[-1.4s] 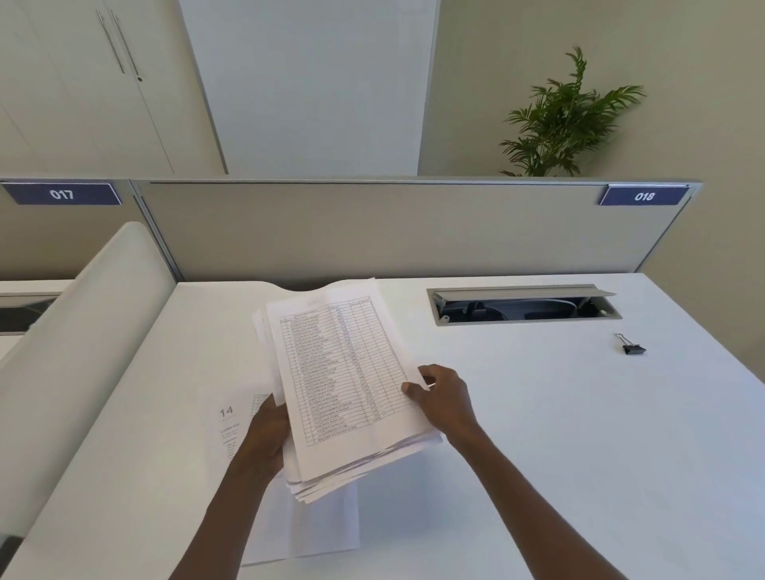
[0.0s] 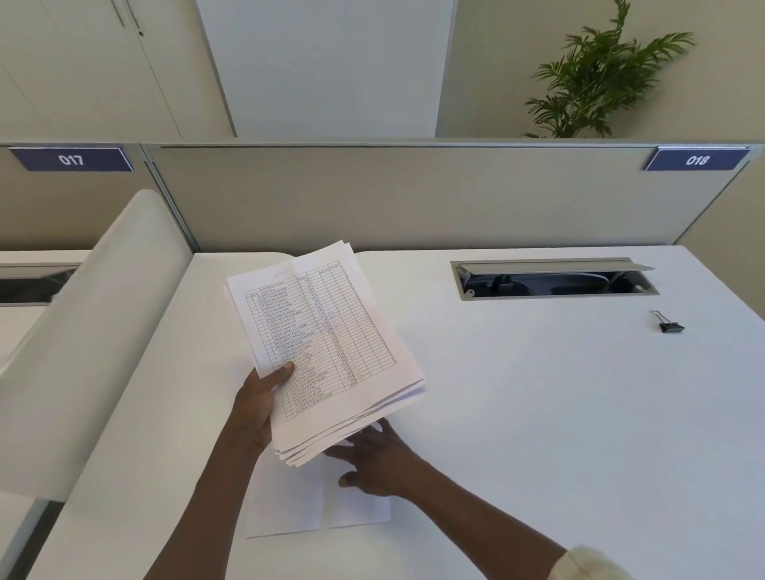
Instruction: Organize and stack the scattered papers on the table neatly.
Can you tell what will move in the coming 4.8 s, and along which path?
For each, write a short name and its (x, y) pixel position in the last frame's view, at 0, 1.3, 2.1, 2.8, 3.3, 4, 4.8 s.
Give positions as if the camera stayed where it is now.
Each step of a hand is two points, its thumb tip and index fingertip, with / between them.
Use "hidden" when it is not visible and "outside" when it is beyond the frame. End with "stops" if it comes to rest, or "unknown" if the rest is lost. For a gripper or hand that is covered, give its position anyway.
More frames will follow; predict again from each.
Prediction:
stack of printed papers: (325, 349) (372, 375) (410, 387) (440, 400) (496, 395) (486, 397) (439, 397)
creased sheet with a printed table: (313, 484) (531, 418) (539, 417) (601, 362) (548, 396) (524, 395) (474, 397)
text page numbered 14: hidden (455, 367) (515, 421) (596, 492) (596, 492) (596, 492) (549, 399)
left hand: (294, 367)/(302, 350) (339, 390)/(340, 367) (377, 401)/(378, 380) (414, 409)/(414, 390) (466, 408)/(471, 385) (450, 387)/(449, 375) (412, 402)/(409, 387)
right hand: (343, 479)/(326, 442) (541, 431)/(521, 425) (542, 428)/(585, 411) (626, 354)/(635, 362) (560, 370)/(557, 356) (529, 380)/(532, 375) (537, 425)/(565, 401)

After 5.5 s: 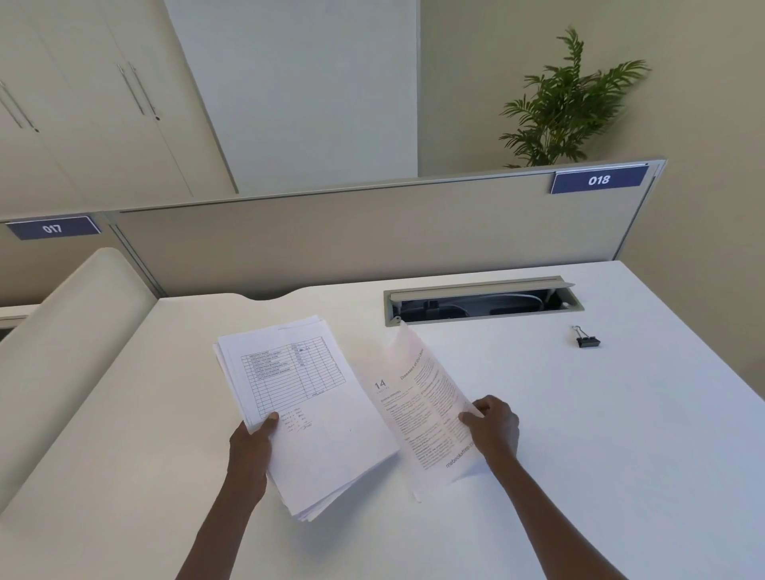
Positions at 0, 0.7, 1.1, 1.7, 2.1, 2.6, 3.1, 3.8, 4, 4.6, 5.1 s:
stack of printed papers: (306, 414) (332, 421) (366, 407) (407, 391) (408, 355) (411, 372) (406, 378) (408, 342) (420, 351) (424, 357) (422, 383)
text page numbered 14: (421, 409) (377, 366) (377, 396) (413, 386) (416, 351) (419, 367) (413, 376) (411, 342) (424, 351) (428, 355) (426, 378)
left hand: (276, 418)/(272, 409) (317, 407)/(318, 395) (332, 406)/(344, 398) (345, 360)/(370, 375) (380, 360)/(377, 355) (392, 373)/(380, 365) (388, 375)/(381, 362) (376, 356)/(370, 341) (338, 347)/(333, 335) (371, 366)/(362, 362) (379, 393)/(364, 382)
right hand: (464, 416)/(470, 416) (430, 376)/(440, 371) (413, 407)/(438, 395) (434, 374)/(440, 362) (441, 357)/(448, 343) (440, 367)/(448, 356) (447, 386)/(468, 368) (450, 370)/(457, 355) (470, 374)/(472, 355) (473, 368)/(482, 357) (470, 397)/(480, 381)

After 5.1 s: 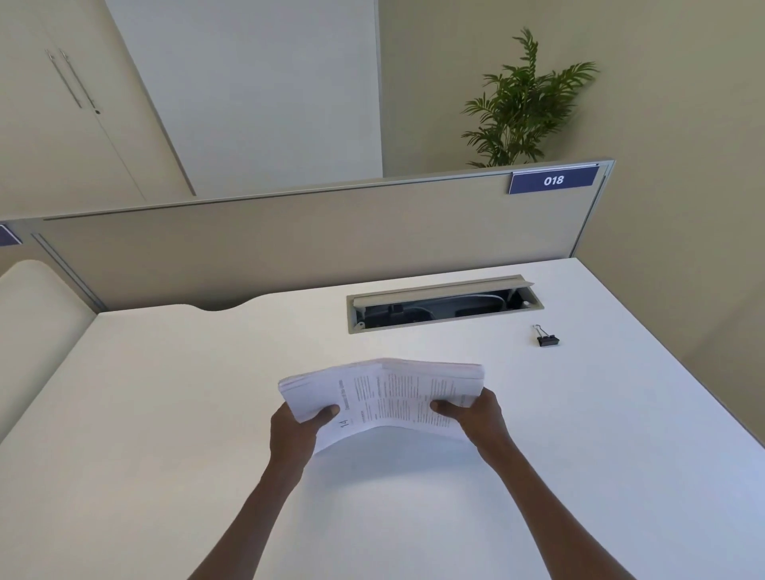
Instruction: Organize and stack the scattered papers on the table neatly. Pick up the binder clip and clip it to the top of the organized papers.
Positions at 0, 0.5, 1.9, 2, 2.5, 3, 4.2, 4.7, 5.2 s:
stack of printed papers: (382, 396) (384, 394) (374, 398) (375, 399) (383, 413) stops
text page numbered 14: (382, 396) (384, 394) (374, 398) (375, 399) (383, 413) stops
left hand: (337, 410)/(322, 399) (333, 405)/(325, 397) (324, 415)/(327, 402) (335, 419)/(336, 404) (339, 418)/(343, 401) (352, 416)/(342, 406) (342, 421)/(328, 420) (430, 365)/(407, 346) (480, 368)/(456, 347)
right hand: (432, 408)/(442, 390) (437, 407)/(443, 391) (409, 433)/(419, 416) (404, 438)/(417, 421) (438, 447)/(448, 430) (439, 457)/(433, 442) (432, 452)/(437, 431) (483, 397)/(492, 386) (542, 357)/(543, 349)

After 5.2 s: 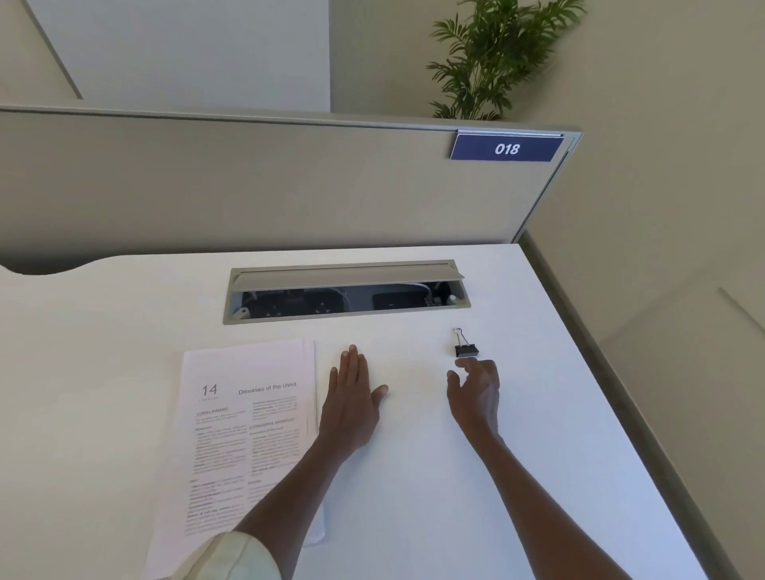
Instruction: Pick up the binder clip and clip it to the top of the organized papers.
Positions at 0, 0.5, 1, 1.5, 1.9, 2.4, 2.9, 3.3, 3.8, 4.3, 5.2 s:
black binder clip: (465, 349) (463, 349) (452, 349) (412, 383) (363, 427) (297, 454) (259, 448) (240, 447) (231, 439) (231, 439) (213, 439)
left hand: (380, 384)/(357, 353) (381, 385)/(357, 356) (378, 366)/(367, 359) (377, 361)/(384, 367) (323, 422)/(328, 425) (260, 461)/(268, 476) (236, 469)/(268, 465) (204, 448)/(214, 457) (191, 435)/(210, 439) (206, 438)/(231, 432) (214, 433)/(234, 429)
right hand: (454, 376)/(458, 364) (456, 359)/(461, 353) (452, 363)/(453, 350) (416, 399)/(416, 386) (370, 443)/(362, 419) (304, 479)/(295, 449) (256, 481)/(255, 454) (264, 433)/(248, 447) (269, 432)/(249, 440) (254, 432)/(238, 433) (224, 429)/(215, 425)

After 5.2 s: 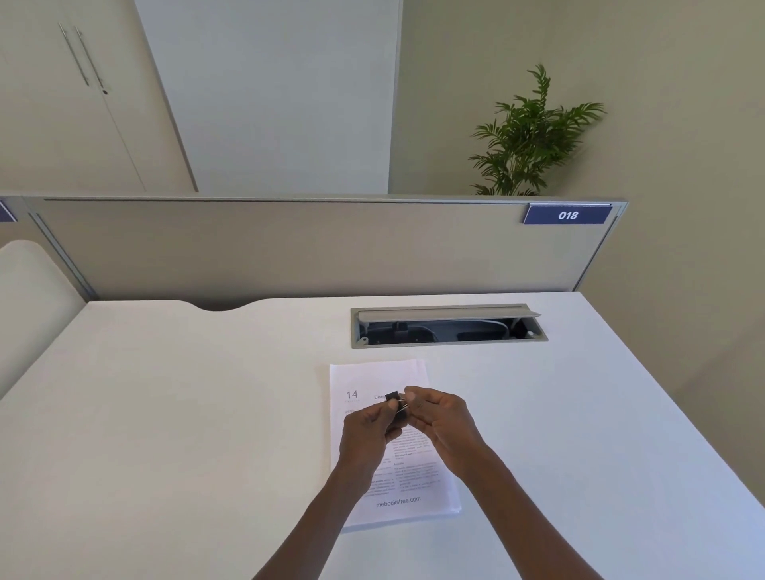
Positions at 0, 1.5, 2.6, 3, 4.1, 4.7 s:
black binder clip: (397, 405) (395, 420) (395, 419) (394, 420) (412, 341) (413, 353)
left hand: (396, 402)/(407, 402) (355, 400)/(337, 417) (336, 376)/(337, 381) (336, 369)/(336, 370) (364, 361)/(365, 352) (367, 361)/(369, 351)
right hand: (409, 395)/(399, 394) (404, 424)/(401, 426) (404, 417)/(398, 416) (403, 417)/(399, 412) (434, 327)/(412, 323) (422, 340)/(409, 333)

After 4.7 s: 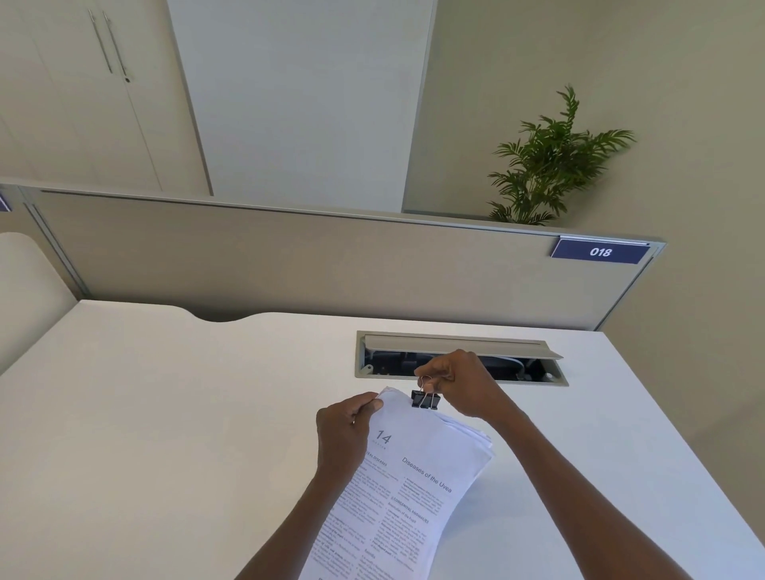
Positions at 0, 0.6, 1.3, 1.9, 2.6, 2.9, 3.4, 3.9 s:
stack of printed papers: (394, 496) (392, 496) (387, 493) (384, 463) (359, 438) (345, 425) (324, 402) (312, 382)
text page numbered 14: (394, 496) (392, 496) (387, 493) (384, 463) (359, 438) (345, 425) (324, 402) (312, 382)
black binder clip: (424, 399) (402, 395) (389, 386) (352, 355) (300, 323) (298, 327) (292, 320) (290, 312)
left hand: (373, 403)/(375, 392) (375, 400)/(379, 393) (366, 395)/(372, 390) (332, 373)/(338, 366) (303, 369)/(307, 369) (301, 431)/(300, 430) (285, 405)/(272, 393) (277, 383)/(262, 370)
right hand: (436, 385)/(422, 375) (417, 381)/(403, 367) (396, 400)/(408, 356) (450, 400)/(461, 364) (397, 439)/(394, 430) (379, 431)/(376, 418) (365, 427)/(364, 406) (346, 408)/(348, 394)

